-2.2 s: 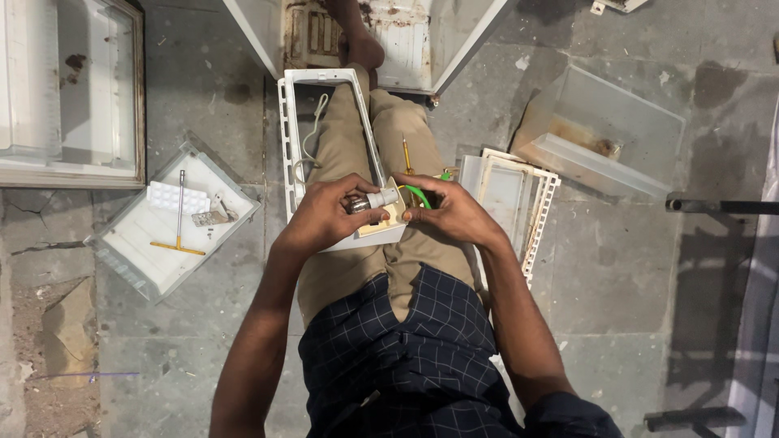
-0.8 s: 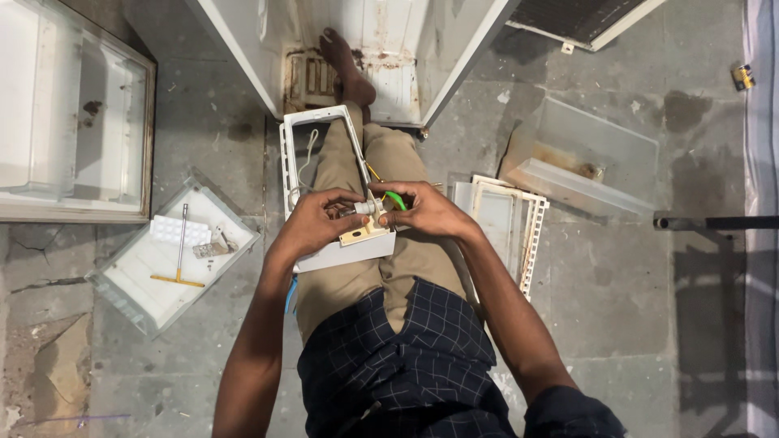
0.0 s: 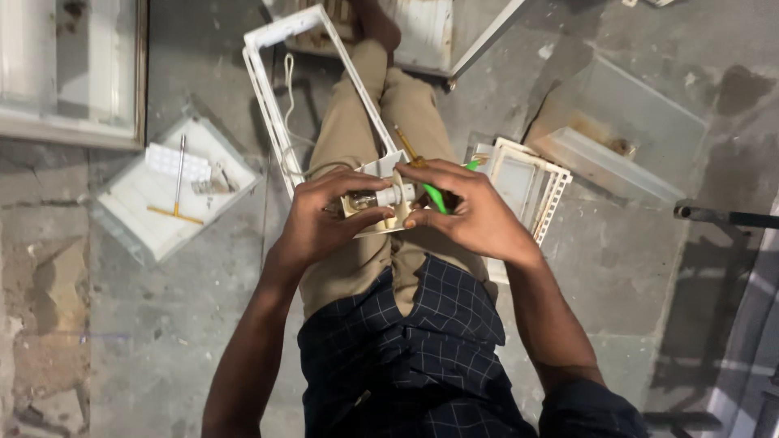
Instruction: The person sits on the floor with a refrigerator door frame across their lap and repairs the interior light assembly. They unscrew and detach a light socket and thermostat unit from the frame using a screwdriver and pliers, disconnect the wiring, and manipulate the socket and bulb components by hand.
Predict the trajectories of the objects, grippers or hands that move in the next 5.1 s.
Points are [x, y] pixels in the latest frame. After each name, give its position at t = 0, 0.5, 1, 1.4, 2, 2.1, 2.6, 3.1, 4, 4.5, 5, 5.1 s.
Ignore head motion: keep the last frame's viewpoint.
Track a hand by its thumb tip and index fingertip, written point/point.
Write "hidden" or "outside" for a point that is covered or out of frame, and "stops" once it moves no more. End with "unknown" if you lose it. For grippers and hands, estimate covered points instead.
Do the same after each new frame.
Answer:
white plastic frame with control housing: [323, 122] [337, 94] [340, 97] [338, 97] [321, 107] [319, 116] [312, 160] [321, 166] [402, 141] [388, 139] [398, 160] [395, 160]
cream light socket plate with bulb and green wires: [381, 202] [388, 199] [390, 200] [389, 202] [384, 194] [383, 189] [385, 176] [371, 193] [383, 216] [382, 196] [461, 168] [453, 185]
yellow-handled screwdriver: [411, 153] [414, 152] [413, 156] [410, 155] [411, 142] [414, 138] [404, 126] [391, 142] [419, 170] [424, 160] [521, 135] [509, 146]
left hand: [386, 217]/[384, 184] [391, 217]/[389, 180] [392, 218]/[390, 182] [393, 216]/[391, 181] [393, 206]/[391, 170] [392, 202]/[391, 164] [384, 179]/[382, 154] [371, 165]/[340, 127] [322, 175]/[309, 135] [333, 180]/[323, 151] [348, 218]/[337, 194] [351, 230]/[341, 203]
right hand: [407, 223]/[395, 169] [411, 222]/[401, 169] [413, 225]/[406, 174] [412, 226]/[403, 173] [410, 215]/[400, 156] [413, 208]/[402, 152] [412, 188]/[400, 142] [396, 212]/[388, 158] [408, 243]/[410, 182] [412, 220]/[419, 174] [485, 211]/[504, 159] [480, 223]/[496, 171]

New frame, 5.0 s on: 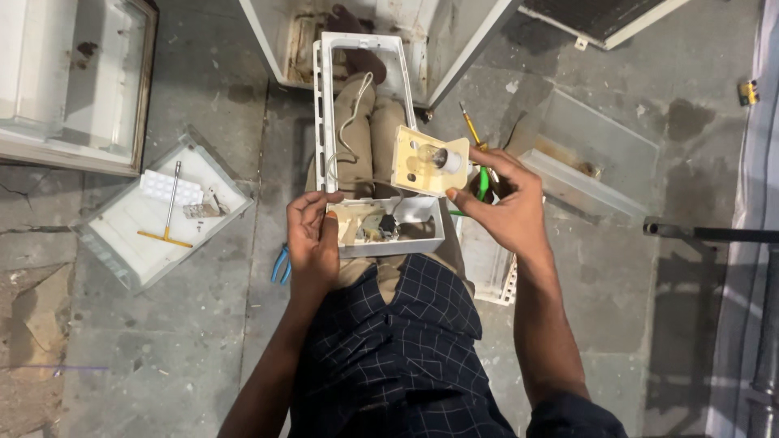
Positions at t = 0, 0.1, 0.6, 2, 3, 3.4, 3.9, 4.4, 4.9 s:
white plastic frame with control housing: [371, 148] [369, 150] [362, 143] [358, 137] [362, 138] [360, 135] [356, 138] [356, 138] [349, 133]
cream light socket plate with bulb and green wires: [427, 162] [422, 166] [385, 133] [365, 147] [334, 155] [340, 159] [329, 155] [338, 135] [338, 135]
yellow-handled screwdriver: [473, 131] [464, 141] [421, 140] [470, 180] hidden hidden [420, 173] [404, 147] [359, 185]
small metal thermostat unit: [381, 227] [381, 227] [381, 227] [381, 227] [381, 227] [381, 227] [381, 227] [381, 227] [336, 190]
left hand: [332, 215]/[322, 193] [335, 225]/[326, 200] [362, 228]/[315, 164] [329, 158]/[329, 139] [404, 146]/[386, 139] [400, 148]/[390, 128] [396, 133]/[389, 91] [386, 153]/[389, 141] [333, 200]/[325, 163]
right hand: [449, 197]/[462, 153] [445, 207]/[456, 163] [409, 204]/[412, 159] [454, 184]/[452, 179] [347, 399]/[322, 416] [337, 390]/[304, 408] [430, 159]/[425, 132] [394, 152]/[396, 130] [356, 204]/[356, 190]

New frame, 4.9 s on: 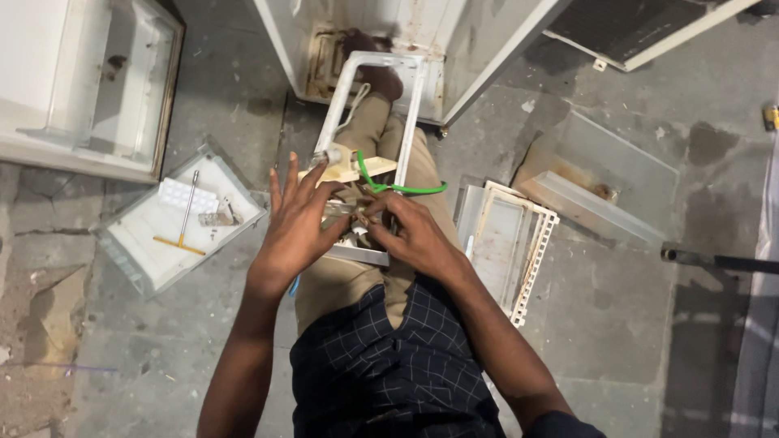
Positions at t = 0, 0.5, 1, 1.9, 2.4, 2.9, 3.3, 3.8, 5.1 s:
yellow-handled screwdriver: [374, 207] [381, 208] [395, 221] [394, 243] [422, 225] [421, 219] [408, 217] [412, 230] [396, 215]
small metal thermostat unit: [353, 221] [348, 232] [374, 250] [368, 249] [380, 232] [378, 212] [371, 218] [372, 222] [373, 224]
left hand: [347, 220]/[341, 183] [363, 245]/[355, 219] [358, 275]/[371, 235] [365, 267]/[369, 226] [389, 248]/[384, 216] [374, 220]/[372, 196] [368, 220]/[369, 204] [378, 225]/[367, 212] [375, 230]/[371, 218]
right hand: [370, 226]/[371, 212] [381, 219]/[375, 203] [395, 246]/[384, 231] [381, 253]/[385, 214] [399, 218]/[398, 213] [421, 225]/[418, 202] [410, 223]/[403, 210] [399, 231]/[391, 213] [407, 238]/[395, 210]

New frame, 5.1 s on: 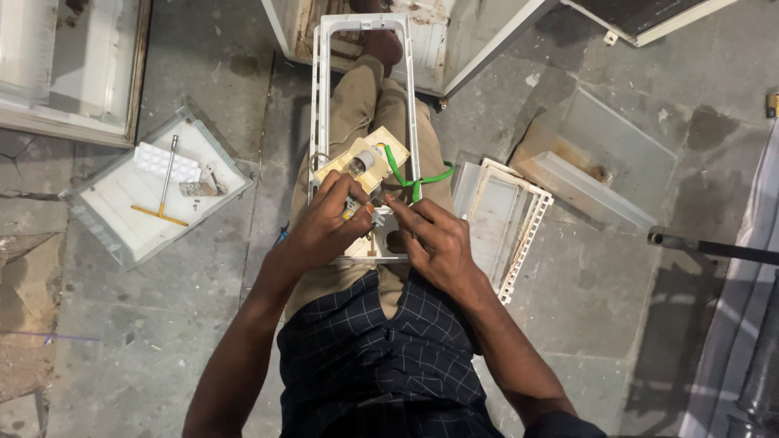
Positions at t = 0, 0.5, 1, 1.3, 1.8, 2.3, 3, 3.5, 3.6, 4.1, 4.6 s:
yellow-handled screwdriver: [392, 200] [392, 199] [392, 199] [390, 198] [388, 198] [390, 197] [390, 197] [389, 199] [389, 197] [389, 197] [423, 183]
small metal thermostat unit: [368, 212] [367, 210] [368, 210] [368, 208] [367, 208] [370, 207] [369, 207] [369, 207] [369, 206] [369, 206] [365, 192]
left hand: [369, 214]/[364, 201] [370, 214]/[365, 199] [369, 211]/[359, 198] [368, 205]/[360, 192] [368, 205]/[361, 192] [371, 206]/[365, 192] [371, 206]/[363, 191] [370, 204]/[361, 191] [370, 203]/[362, 188] [370, 202]/[362, 188] [373, 211]/[361, 163]
right hand: [403, 223]/[391, 194] [403, 223]/[391, 195] [399, 214]/[392, 191] [395, 213]/[391, 188] [399, 217]/[389, 190] [402, 218]/[391, 190] [403, 219]/[391, 191] [402, 220]/[389, 191] [402, 217]/[390, 189] [400, 211]/[392, 183] [416, 216]/[413, 195]

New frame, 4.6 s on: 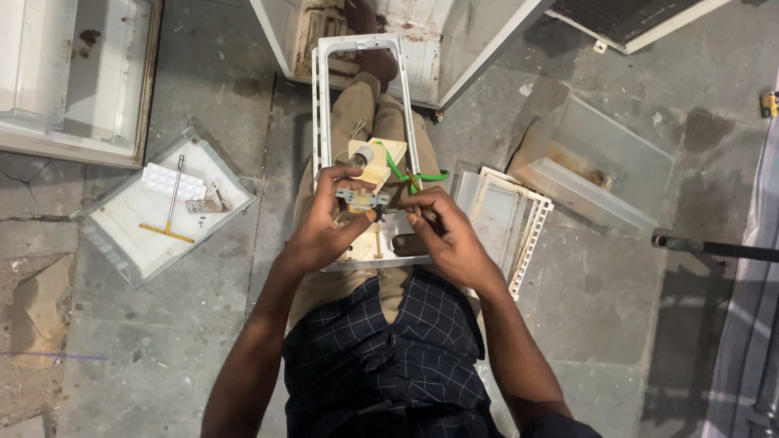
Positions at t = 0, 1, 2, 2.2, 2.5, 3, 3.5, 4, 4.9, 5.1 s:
yellow-handled screwdriver: [417, 190] [420, 189] [429, 196] [428, 217] [425, 217] [424, 216] [425, 199] [417, 198] [428, 189] [435, 183]
small metal thermostat unit: [363, 200] [369, 193] [370, 192] [369, 193] [369, 193] [371, 199] [369, 187] stops
left hand: [370, 218]/[358, 172] [381, 207]/[367, 175] [385, 207]/[370, 177] [385, 208]/[370, 180] [385, 209]/[370, 184] [387, 208]/[375, 184] [382, 203]/[371, 178] [376, 201]/[369, 179] [372, 196]/[364, 172] [377, 199]/[371, 176]
right hand: [413, 222]/[409, 202] [406, 207]/[403, 196] [415, 212]/[417, 212] [410, 212]/[413, 212] [408, 213]/[411, 213] [407, 219]/[405, 221] [403, 210]/[406, 198] [400, 205]/[401, 199] [419, 203]/[416, 191] [432, 194]/[426, 180]

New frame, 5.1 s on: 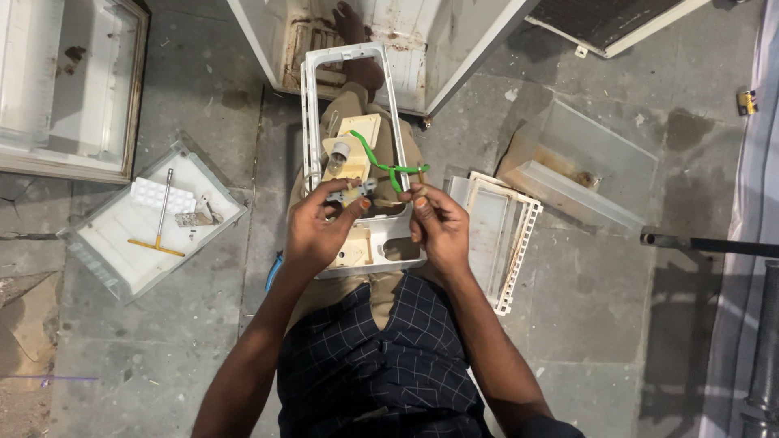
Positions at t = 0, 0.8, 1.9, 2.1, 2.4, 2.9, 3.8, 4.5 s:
yellow-handled screwdriver: [421, 189] [413, 202] [414, 204] [416, 204] [419, 205] [417, 203] [404, 208] [415, 206]
right hand: [418, 200]/[412, 186] [399, 208]/[395, 205] [399, 214]/[397, 212] [399, 212]/[396, 205] [402, 212]/[398, 199] [395, 211]/[393, 200] [389, 224]/[395, 220] [397, 210]/[396, 208]

